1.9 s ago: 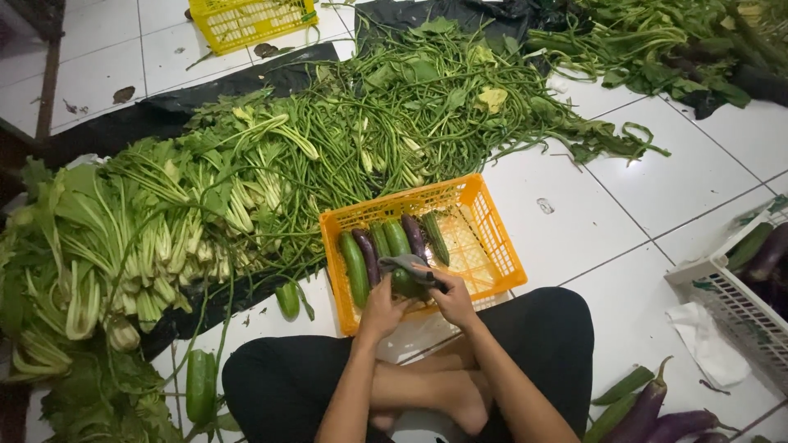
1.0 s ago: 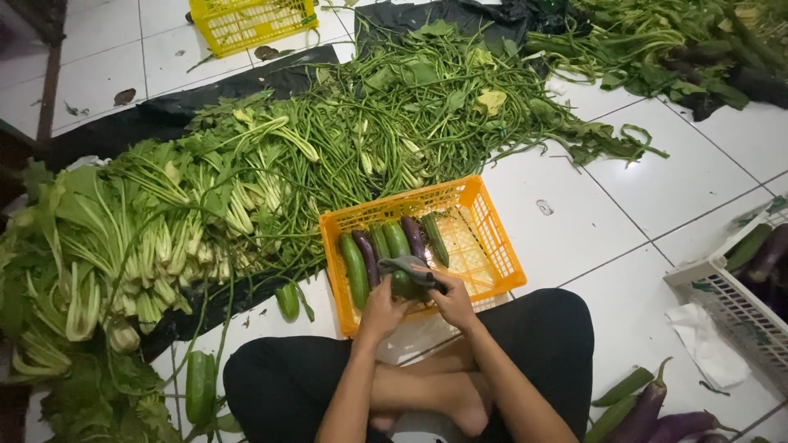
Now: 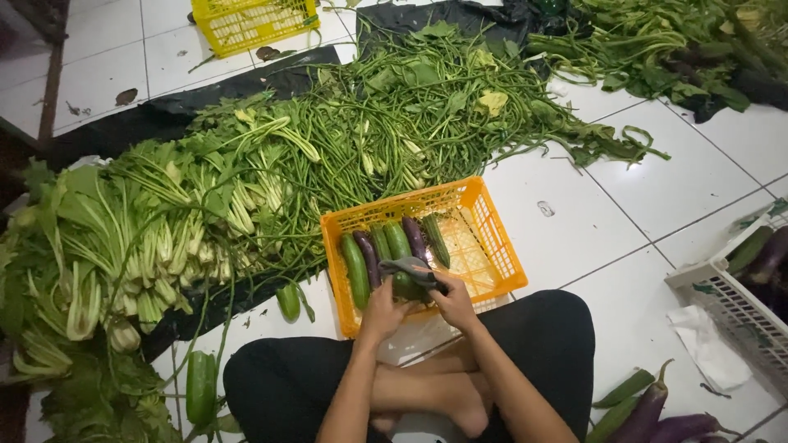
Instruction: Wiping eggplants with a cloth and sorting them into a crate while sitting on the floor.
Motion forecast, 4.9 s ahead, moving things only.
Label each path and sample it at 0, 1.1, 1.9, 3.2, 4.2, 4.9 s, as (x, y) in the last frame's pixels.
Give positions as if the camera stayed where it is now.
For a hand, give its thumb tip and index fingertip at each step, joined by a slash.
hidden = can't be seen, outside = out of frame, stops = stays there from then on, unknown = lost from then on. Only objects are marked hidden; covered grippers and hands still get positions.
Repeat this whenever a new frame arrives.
short green eggplant: (405, 284) (389, 275) (400, 282) stops
left hand: (412, 305)/(405, 282) (406, 287)/(391, 268) (415, 298)/(399, 272) (412, 301)/(400, 274) (412, 301)/(397, 274) (413, 301)/(404, 279)

